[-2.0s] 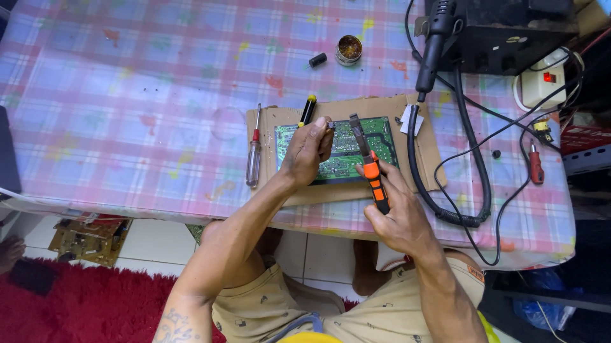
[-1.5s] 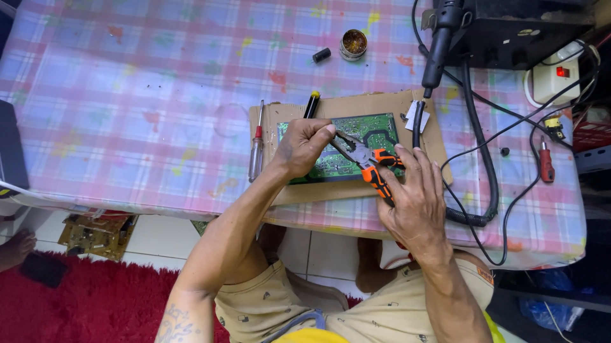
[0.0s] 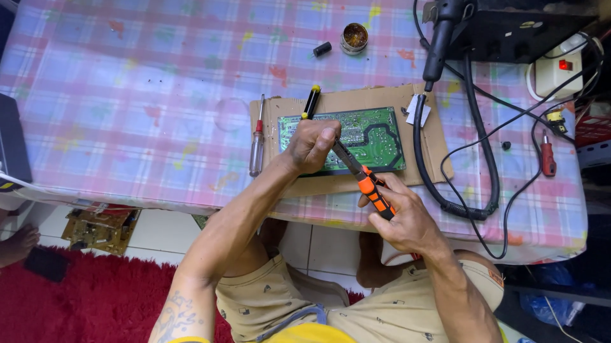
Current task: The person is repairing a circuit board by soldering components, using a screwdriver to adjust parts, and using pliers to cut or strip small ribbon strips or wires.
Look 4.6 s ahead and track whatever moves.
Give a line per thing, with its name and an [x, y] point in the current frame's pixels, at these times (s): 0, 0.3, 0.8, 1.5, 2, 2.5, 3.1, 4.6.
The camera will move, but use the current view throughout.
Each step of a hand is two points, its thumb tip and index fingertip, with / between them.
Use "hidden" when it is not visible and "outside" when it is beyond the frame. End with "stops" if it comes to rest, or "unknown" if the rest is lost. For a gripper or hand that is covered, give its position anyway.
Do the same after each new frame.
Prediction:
orange and black pliers: [367, 181] [367, 183] [378, 170] [387, 162] [378, 159] [374, 157] [373, 161] [385, 167]
left hand: [328, 125]/[333, 150] [331, 125]/[331, 151] [338, 125]/[333, 142] [348, 128]/[351, 129] [355, 131]/[354, 125] [354, 129]/[353, 126] [351, 133]/[353, 130] [349, 127]/[352, 102]
right hand: [374, 216]/[362, 204] [374, 219]/[363, 214] [379, 209]/[368, 194] [379, 204]/[361, 167] [376, 208]/[361, 167] [375, 201]/[360, 158] [372, 203]/[352, 173] [381, 210]/[368, 186]

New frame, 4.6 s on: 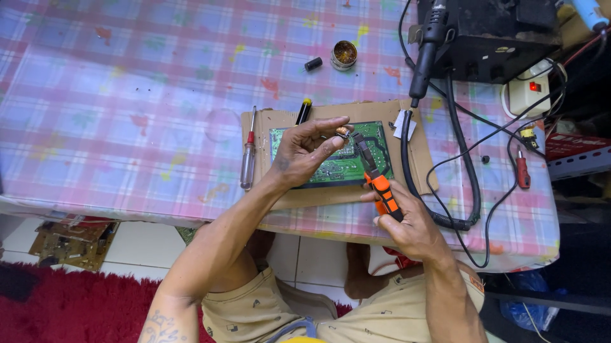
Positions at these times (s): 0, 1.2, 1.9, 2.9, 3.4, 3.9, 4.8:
orange and black pliers: [377, 179] [367, 191] [365, 178] [373, 177] [374, 177] [367, 172] [370, 176]
small copper-wound ring coil: [343, 131] [339, 135] [340, 130] [345, 140] [345, 142] [334, 146] [338, 135]
left hand: [344, 141]/[347, 117] [339, 138]/[346, 123] [339, 133]/[342, 118] [349, 147]/[351, 135] [350, 148]/[353, 140] [340, 145]/[341, 142] [343, 137]/[343, 129]
right hand: [374, 222]/[361, 198] [373, 228]/[368, 225] [369, 206]/[365, 204] [366, 212]/[352, 184] [369, 207]/[359, 195] [370, 199]/[366, 191] [368, 213]/[360, 202]

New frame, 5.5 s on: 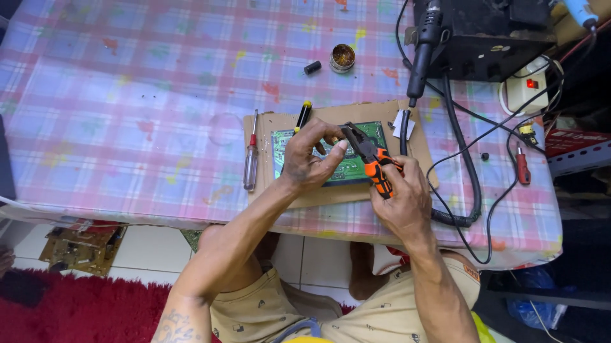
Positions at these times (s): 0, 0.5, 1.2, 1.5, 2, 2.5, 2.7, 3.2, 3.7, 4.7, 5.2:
orange and black pliers: [374, 162] [368, 174] [403, 147] [383, 154] [371, 150] stops
small copper-wound ring coil: [337, 139] [332, 134] [338, 141] [348, 141] [355, 151] [356, 158] [357, 158] [362, 160] [364, 165] [363, 164] [357, 151]
left hand: [343, 141]/[343, 137] [336, 133]/[337, 132] [344, 141]/[343, 138] [353, 148]/[352, 131] [359, 157]/[357, 138] [358, 163]/[359, 146] [359, 162]/[359, 147] [361, 163]/[363, 149] [364, 178]/[366, 156] [368, 171]/[374, 154] [355, 154]/[367, 145]
right hand: [380, 185]/[380, 176] [365, 204]/[358, 194] [391, 176]/[393, 163] [373, 176]/[382, 165] [355, 171]/[365, 157] [372, 163]/[370, 153] [361, 167]/[363, 158] [374, 158]/[367, 156] [371, 161]/[370, 159] [372, 170]/[383, 154] [378, 163]/[394, 152]

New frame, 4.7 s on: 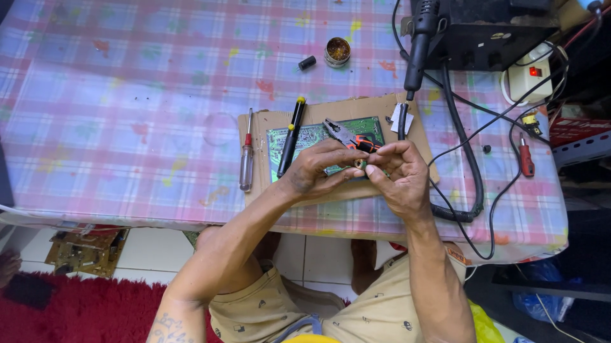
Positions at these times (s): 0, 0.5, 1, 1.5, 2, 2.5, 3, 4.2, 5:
small copper-wound ring coil: [360, 163] [353, 150] [333, 130] [341, 139] [339, 133] [346, 140] [357, 147] stops
left hand: [364, 170]/[370, 153] [351, 153]/[363, 144] [326, 126]/[342, 120] [336, 135]/[350, 130] [333, 131]/[347, 124] [340, 138]/[352, 131] [352, 144]/[361, 133] [359, 157]/[360, 138] [360, 155]/[361, 137]
right hand: [369, 168]/[381, 151] [376, 161]/[391, 149] [386, 153]/[380, 144] [385, 152]/[375, 146] [376, 160]/[366, 153] [386, 149]/[377, 141] [362, 153]/[366, 139] [364, 156]/[367, 152] [365, 156]/[378, 139]

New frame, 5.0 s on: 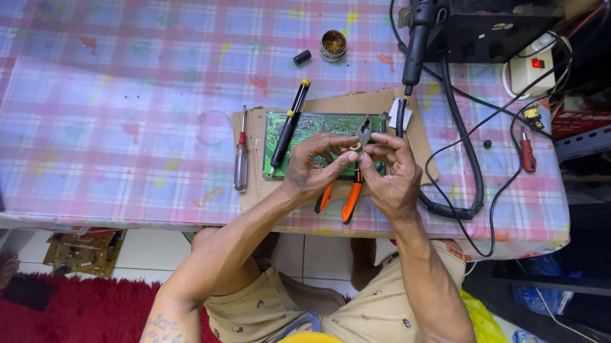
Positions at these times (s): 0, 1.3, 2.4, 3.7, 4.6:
left hand: [355, 153]/[356, 135] [349, 151]/[350, 152] [349, 150]/[352, 143] [354, 149]/[353, 137] [357, 158]/[358, 145]
right hand: [361, 153]/[374, 135] [360, 159]/[356, 140] [364, 157]/[366, 139] [357, 158]/[364, 144] [368, 154]/[371, 154]

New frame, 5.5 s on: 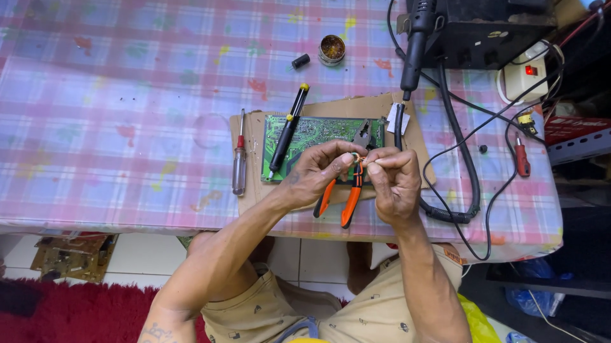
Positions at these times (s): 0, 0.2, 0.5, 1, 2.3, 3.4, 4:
small copper-wound ring coil: [355, 157] [361, 164] [356, 159] [351, 157] [357, 161] [345, 148] [354, 152]
left hand: [351, 155]/[366, 147] [357, 166]/[368, 154] [356, 166]/[360, 145] [354, 166]/[351, 147] [353, 168]/[347, 113] [348, 154]/[348, 133] [358, 159]/[357, 132]
right hand: [373, 164]/[380, 165] [376, 166]/[382, 166] [364, 162]/[368, 157] [369, 163]/[369, 153] [374, 161]/[372, 137] [365, 158]/[366, 149] [359, 160]/[362, 157]

